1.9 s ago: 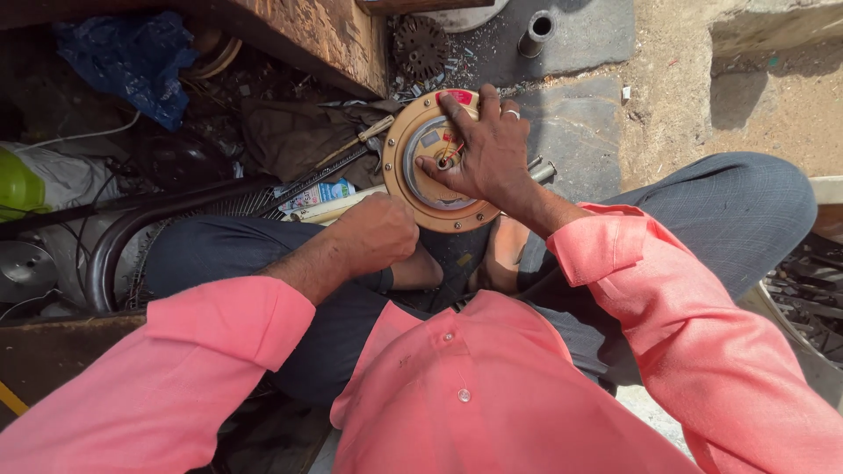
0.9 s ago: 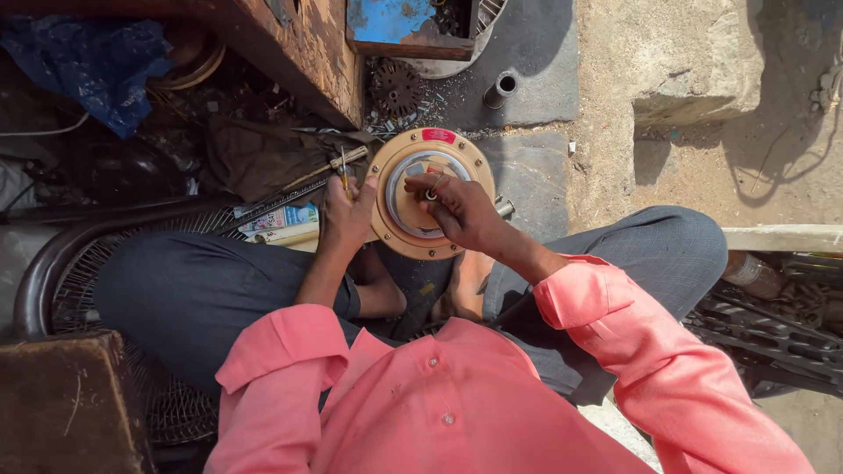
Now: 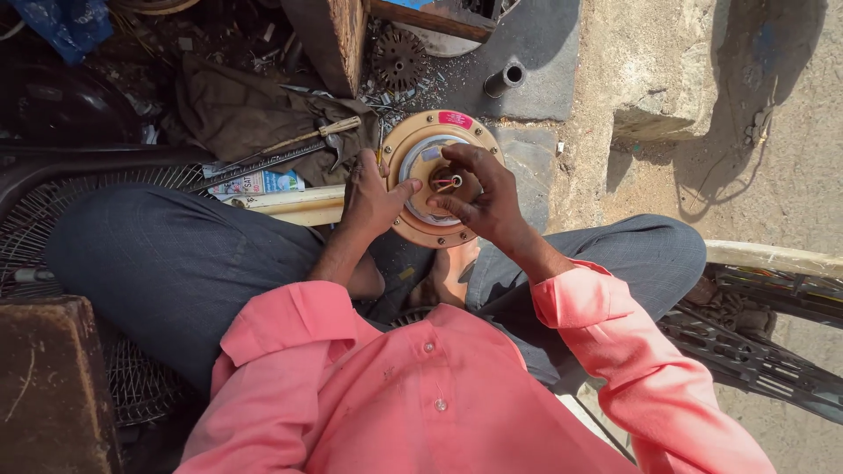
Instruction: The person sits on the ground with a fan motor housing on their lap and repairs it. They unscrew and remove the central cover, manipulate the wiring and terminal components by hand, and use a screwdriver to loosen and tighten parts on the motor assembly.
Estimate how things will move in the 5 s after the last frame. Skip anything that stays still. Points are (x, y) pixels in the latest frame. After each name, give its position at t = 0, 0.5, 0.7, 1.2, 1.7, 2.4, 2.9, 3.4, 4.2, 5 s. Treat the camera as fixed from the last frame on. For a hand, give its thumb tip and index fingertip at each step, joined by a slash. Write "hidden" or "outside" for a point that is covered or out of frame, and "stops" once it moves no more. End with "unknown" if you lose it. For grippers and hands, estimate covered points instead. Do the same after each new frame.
gold round fan motor housing: (440, 178) (441, 177) (450, 178) (460, 177) (464, 166) (452, 172) (443, 181) (444, 176) (450, 184) (454, 185)
small yellow-handled screwdriver: (381, 158) (379, 157) (377, 146) (376, 227) (330, 222) (349, 216) (369, 190) (382, 210) (365, 203) (417, 258)
left hand: (418, 184)/(382, 170) (420, 182)/(383, 167) (422, 167)/(380, 157) (418, 225)/(405, 217) (365, 219)/(353, 218) (381, 208)/(377, 204) (404, 182)/(386, 205) (418, 205)/(399, 217) (374, 211)/(359, 224) (417, 268)/(409, 259)
right hand: (437, 195)/(448, 162) (425, 196)/(441, 165) (424, 172)/(443, 190) (455, 128)/(460, 161) (492, 108)/(488, 153) (483, 112)/(479, 156) (457, 138)/(461, 176) (452, 135)/(455, 172) (436, 206)/(454, 132) (430, 197)/(460, 128)

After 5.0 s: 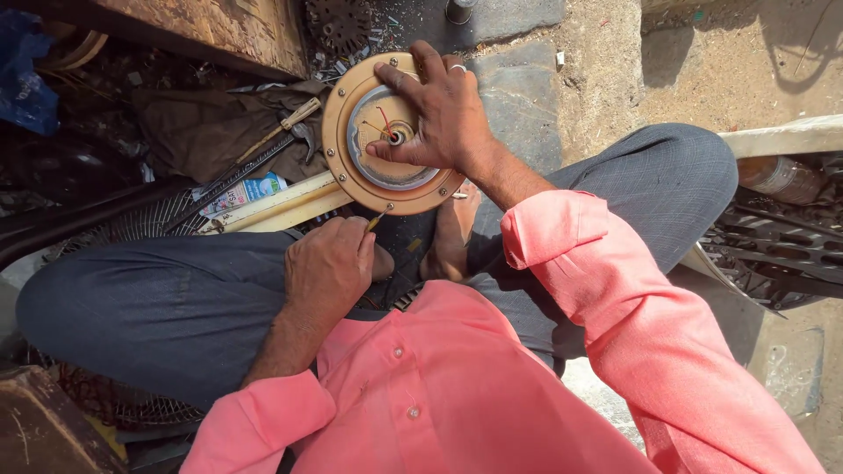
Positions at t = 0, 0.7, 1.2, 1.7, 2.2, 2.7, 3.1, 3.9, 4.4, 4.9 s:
gold round fan motor housing: (398, 134) (401, 137) (409, 137) (408, 142) (413, 142) (416, 142) (417, 139) (408, 152) (413, 136) (412, 132)
small yellow-handled screwdriver: (370, 225) (368, 215) (366, 209) (341, 192) (312, 172) (321, 174) (333, 159) (286, 193) (316, 141) (334, 123)
left hand: (372, 237)/(361, 229) (375, 242)/(370, 241) (370, 215)/(370, 226) (372, 247)/(369, 237) (316, 186)/(310, 162) (323, 184)/(318, 172) (321, 177)/(323, 171) (293, 199)/(286, 184) (321, 153)/(311, 136) (333, 136)/(319, 121)
right hand: (373, 156)/(384, 67) (373, 160)/(391, 69) (378, 157)/(395, 68) (383, 157)/(395, 73) (392, 166)/(395, 58) (395, 168)/(387, 67) (394, 167)/(387, 75) (394, 177)/(388, 72) (395, 165)/(406, 50) (383, 160)/(411, 51)

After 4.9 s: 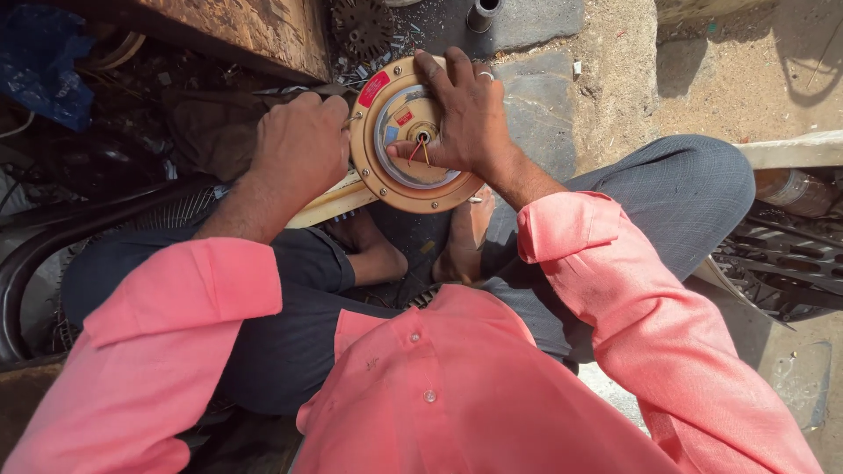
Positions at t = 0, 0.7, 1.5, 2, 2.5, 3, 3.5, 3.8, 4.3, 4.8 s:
gold round fan motor housing: (423, 134) (427, 143) (434, 145) (417, 132) (400, 138) stops
small yellow-handled screwdriver: (346, 124) (346, 131) (345, 139) (363, 145) (382, 165) (387, 164) (396, 157) stops
left hand: (345, 137)/(332, 122) (342, 141)/(340, 138) (347, 151)/(332, 137) (371, 149)/(367, 144) (392, 173)/(383, 160) (398, 172)/(389, 156) (398, 171)/(391, 156) (390, 172)/(386, 164) (398, 172)/(389, 171) (390, 173)/(381, 164)
right hand: (393, 162)/(423, 55) (401, 158)/(426, 71) (407, 164)/(427, 73) (423, 140)/(413, 129) (418, 140)/(406, 124) (420, 141)/(407, 124) (421, 139)/(407, 121) (423, 139)/(408, 121) stops

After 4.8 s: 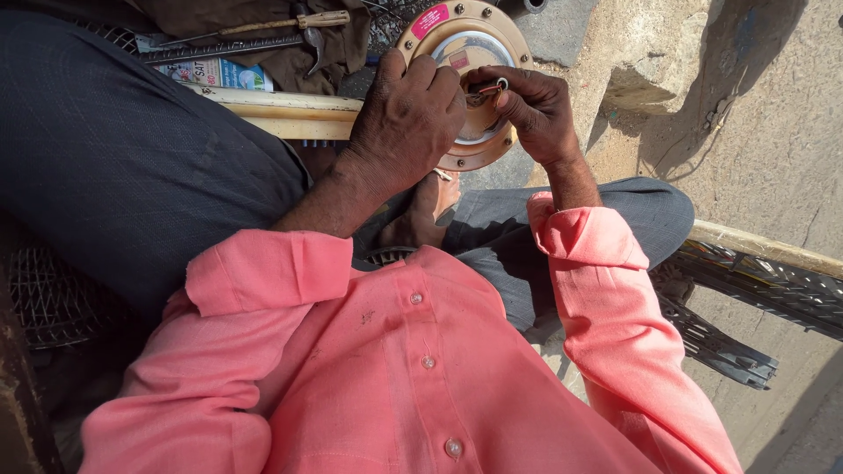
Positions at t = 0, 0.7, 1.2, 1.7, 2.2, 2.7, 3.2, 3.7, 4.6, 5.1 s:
small yellow-handled screwdriver: (468, 95) hidden hidden (466, 97) (468, 93) (470, 89) (491, 58) (502, 73) stops
left hand: (447, 115)/(444, 101) (454, 96)/(440, 96) (462, 95)/(447, 88) (455, 105)/(445, 87) (446, 94)/(433, 96) (451, 111)/(438, 109) (491, 90)/(492, 55) (500, 93)/(492, 76) (490, 89)/(493, 77) (498, 85)/(493, 75)
right hand: (495, 99)/(482, 75) (496, 100)/(480, 76) (499, 96)/(482, 76) (501, 96)/(482, 80) (502, 95)/(484, 74) (486, 98)/(486, 103) (487, 93)/(481, 101) (494, 87)/(487, 105) (490, 98)/(490, 113) (499, 93)/(495, 92)

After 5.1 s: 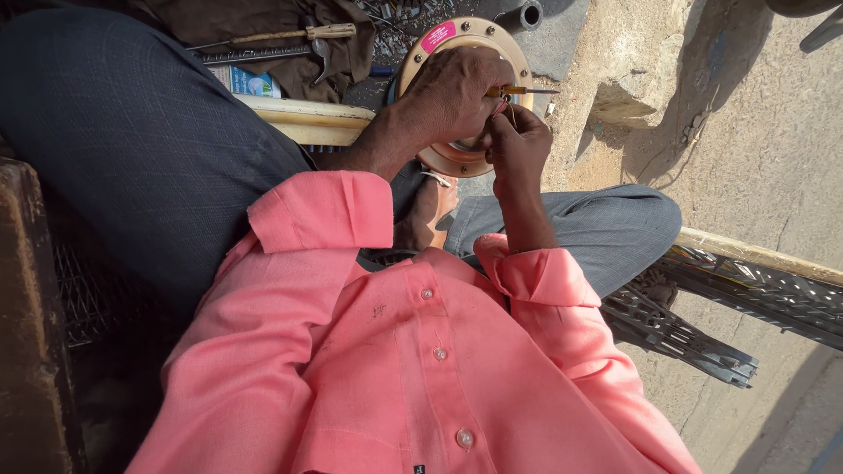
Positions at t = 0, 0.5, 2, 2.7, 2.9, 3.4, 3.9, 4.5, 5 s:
gold round fan motor housing: (464, 96) (465, 101) (458, 100) (455, 98) (454, 98) (454, 96) (453, 93) (447, 97) (445, 97)
small yellow-handled screwdriver: (507, 91) (508, 98) (454, 126) (450, 129) (452, 129) (453, 128) (463, 107) (452, 127) (458, 127)
left hand: (498, 101)/(494, 92) (501, 111)/(502, 93) (449, 136)/(452, 120) (452, 138)/(449, 120) (455, 139)/(452, 124) (458, 138)/(454, 122) (448, 125)/(451, 111) (452, 144)/(446, 123) (461, 142)/(457, 125)
right hand: (497, 108)/(493, 107) (491, 117)/(488, 127) (494, 98)/(488, 80) (494, 96)/(487, 78) (494, 95)/(488, 77) (493, 95)/(488, 77) (490, 97)/(482, 78) (494, 96)/(488, 90) (508, 90)/(503, 89)

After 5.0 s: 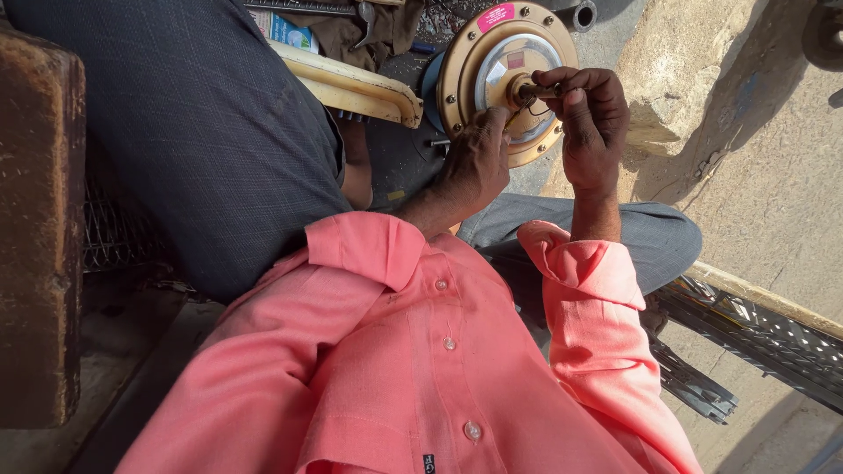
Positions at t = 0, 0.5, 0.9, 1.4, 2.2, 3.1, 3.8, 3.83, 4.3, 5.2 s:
gold round fan motor housing: (507, 84) (507, 88) (510, 85) (521, 82) (542, 264) (521, 242) (531, 237) stops
small yellow-handled screwdriver: (508, 120) (507, 104) hidden hidden (502, 164) (532, 187) (524, 193) (526, 194) (517, 192) (521, 181)
left hand: (508, 136)/(508, 117) (499, 118)/(505, 101) (502, 90)/(500, 87) (511, 72)/(512, 75) (507, 165)/(509, 146) (534, 201)/(541, 173) (527, 203)/(523, 180) (528, 203)/(525, 179) (520, 203)/(516, 180) (523, 193)/(525, 168)
right hand: (575, 88)/(569, 86) (546, 92)/(544, 76) (547, 90)/(546, 75) (559, 88)/(555, 66) (591, 190)/(562, 182) (556, 192)/(537, 159) (565, 174)/(536, 161) (563, 174)/(535, 162) (566, 171)/(539, 157) (559, 180)/(534, 171)

